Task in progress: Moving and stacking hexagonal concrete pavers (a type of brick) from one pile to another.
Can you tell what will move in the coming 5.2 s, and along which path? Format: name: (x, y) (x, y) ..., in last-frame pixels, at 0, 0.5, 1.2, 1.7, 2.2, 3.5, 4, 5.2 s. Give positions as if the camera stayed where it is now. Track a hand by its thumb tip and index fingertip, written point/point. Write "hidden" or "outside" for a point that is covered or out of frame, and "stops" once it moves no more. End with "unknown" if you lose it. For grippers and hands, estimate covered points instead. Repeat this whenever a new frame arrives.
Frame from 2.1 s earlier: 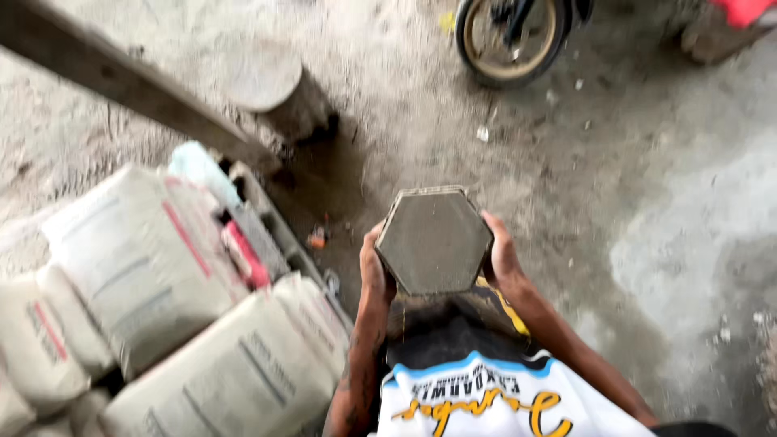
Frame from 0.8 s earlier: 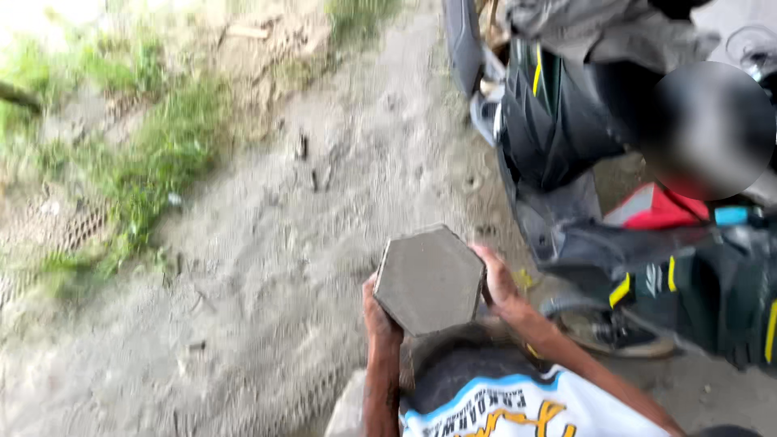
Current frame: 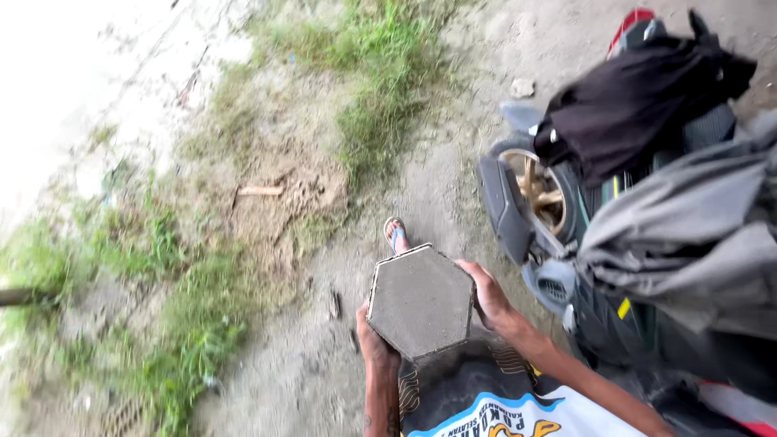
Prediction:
small stack of gray hexagonal concrete pavers: (421, 302) (422, 71) outside outside outside outside outside outside
left hand: (371, 302)/(381, 305) (382, 49)/(389, 56) outside outside outside outside outside outside
right hand: (463, 262)/(450, 270) (476, 48)/(473, 58) outside outside outside outside outside outside

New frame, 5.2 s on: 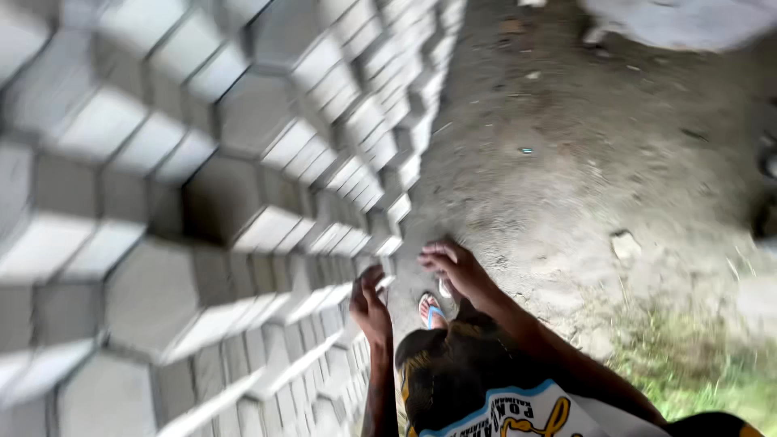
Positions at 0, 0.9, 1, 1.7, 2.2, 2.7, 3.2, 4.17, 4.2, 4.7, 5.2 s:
left hand: (363, 278)/(376, 267) outside outside outside outside outside outside outside outside outside outside
right hand: (431, 255)/(423, 248) outside outside outside outside outside outside outside outside outside outside

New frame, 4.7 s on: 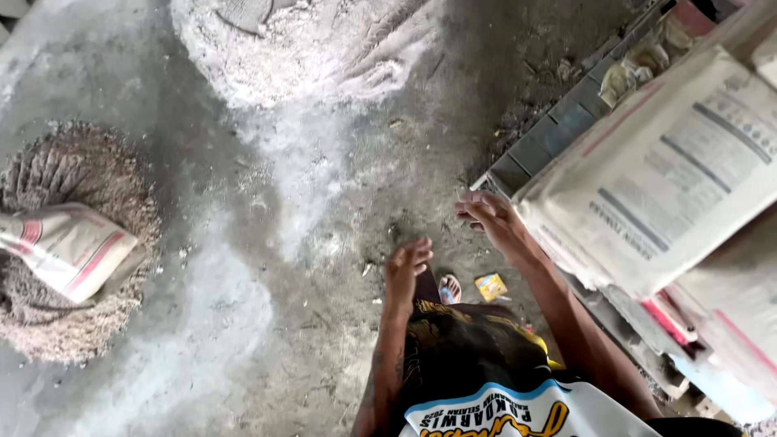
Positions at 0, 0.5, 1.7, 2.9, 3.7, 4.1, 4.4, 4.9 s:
left hand: (417, 240)/(425, 237) outside outside outside outside outside outside outside
right hand: (466, 203)/(459, 198) outside outside outside outside outside outside outside

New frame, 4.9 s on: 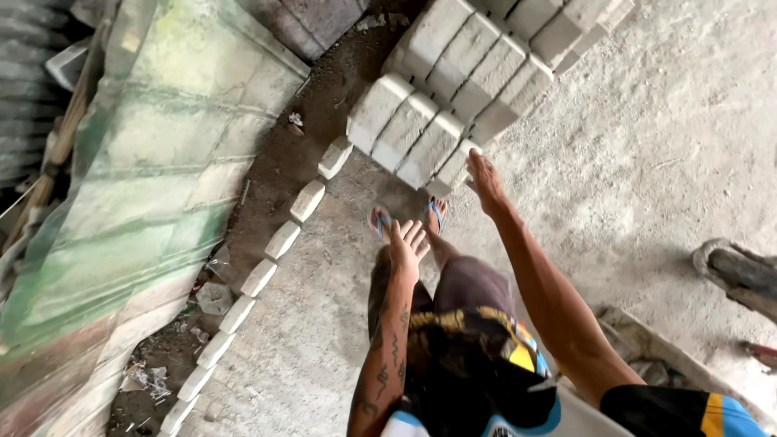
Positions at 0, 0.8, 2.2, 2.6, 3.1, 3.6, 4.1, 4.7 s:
small stack of gray hexagonal concrete pavers: (452, 169) (443, 172) (447, 264) (451, 409) outside outside outside outside
left hand: (393, 221)/(410, 222) (397, 171)/(394, 170) (406, 186)/(433, 203) (500, 354)/(504, 384) outside outside outside outside
right hand: (471, 144)/(468, 155) (468, 148)/(465, 153) (550, 276)/(527, 240) outside outside outside outside outside

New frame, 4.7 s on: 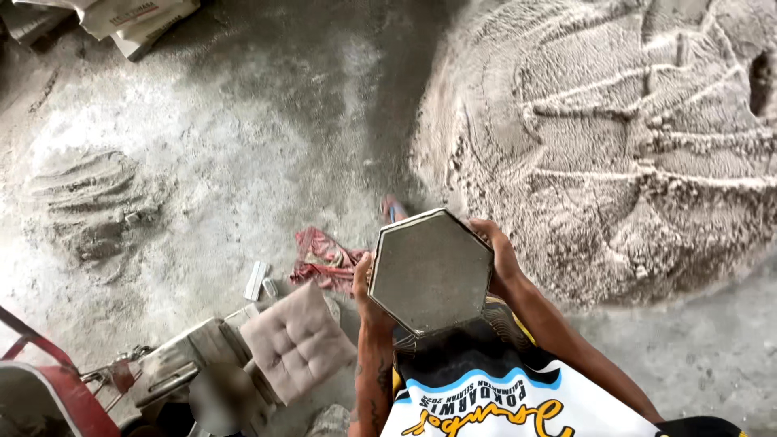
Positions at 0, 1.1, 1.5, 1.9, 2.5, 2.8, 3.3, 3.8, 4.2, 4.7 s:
small stack of gray hexagonal concrete pavers: (431, 272) outside outside outside outside outside outside outside outside outside
left hand: (375, 246)/(387, 253) outside outside outside outside outside outside outside outside outside
right hand: (474, 216)/(474, 235) outside outside outside outside outside outside outside outside outside

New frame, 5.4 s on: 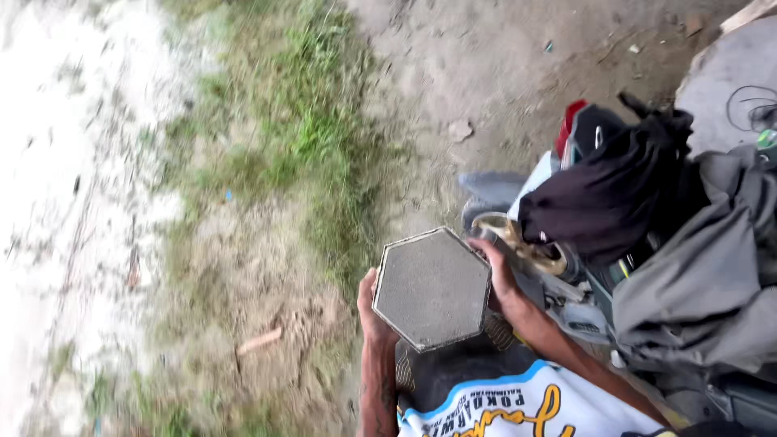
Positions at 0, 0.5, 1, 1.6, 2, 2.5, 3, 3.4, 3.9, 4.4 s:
small stack of gray hexagonal concrete pavers: (432, 289) (435, 97) outside outside outside outside outside outside outside outside
left hand: (376, 271)/(397, 267) (362, 28)/(398, 38) outside outside outside outside outside outside outside outside
right hand: (476, 237)/(466, 237) (486, 41)/(472, 55) outside outside outside outside outside outside outside outside

